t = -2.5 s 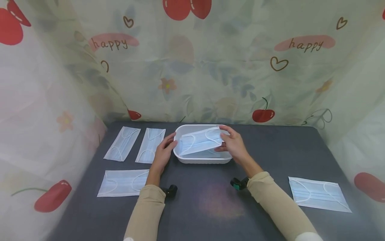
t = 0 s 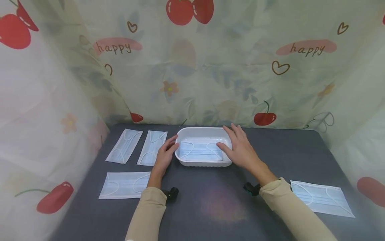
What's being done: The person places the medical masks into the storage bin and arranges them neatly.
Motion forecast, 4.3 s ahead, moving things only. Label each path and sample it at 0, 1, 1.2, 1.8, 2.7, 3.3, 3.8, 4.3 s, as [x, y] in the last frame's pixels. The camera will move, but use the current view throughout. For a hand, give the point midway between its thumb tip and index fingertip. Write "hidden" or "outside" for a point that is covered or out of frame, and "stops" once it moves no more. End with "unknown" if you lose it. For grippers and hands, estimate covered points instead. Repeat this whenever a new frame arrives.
right hand: [220, 135] [244, 137] [250, 138] unknown

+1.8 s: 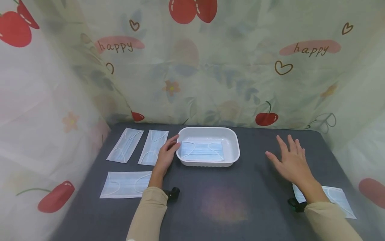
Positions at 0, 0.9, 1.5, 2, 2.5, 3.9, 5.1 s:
light blue medical mask: [330, 199] [330, 199] [330, 199] [330, 199] [330, 199] [316, 199] [301, 183]

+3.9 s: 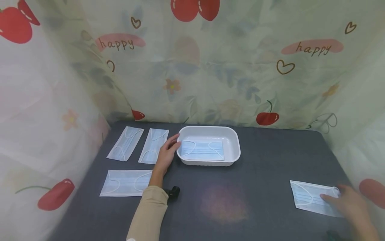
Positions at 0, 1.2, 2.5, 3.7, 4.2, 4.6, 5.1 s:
light blue medical mask: [318, 199] [302, 183] [286, 159] [256, 144] [244, 141] [235, 141] [225, 142]
right hand: [327, 190] [323, 175] [305, 152] [277, 138] [265, 135] [255, 134] [245, 136]

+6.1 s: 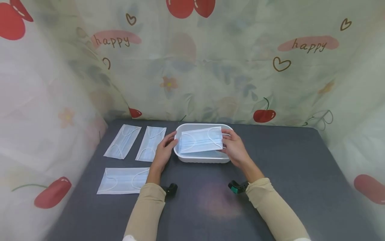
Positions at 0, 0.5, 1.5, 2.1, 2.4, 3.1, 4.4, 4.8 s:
left hand: [178, 135] [177, 135] [177, 135] [178, 135] [177, 135] [177, 135] [173, 135] [159, 140]
right hand: [220, 134] [215, 133] [218, 134] [226, 133] [233, 133] [232, 143] stops

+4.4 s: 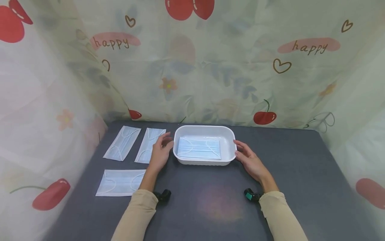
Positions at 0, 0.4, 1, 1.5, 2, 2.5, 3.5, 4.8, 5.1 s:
light blue medical mask: [150, 145] [150, 145] [150, 145] [151, 146] [151, 145] [149, 139] [160, 128] [195, 140] [198, 142]
left hand: [172, 136] [159, 142] [150, 148] [149, 149] [146, 147] [143, 143] [150, 131] [184, 132] [188, 134]

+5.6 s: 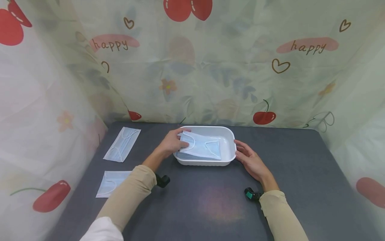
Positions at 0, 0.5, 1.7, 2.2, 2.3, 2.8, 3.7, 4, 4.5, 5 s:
left hand: [190, 137] [186, 136] [163, 133] [151, 136] [148, 137] [135, 140] [118, 148] [117, 150] [117, 152] [118, 153]

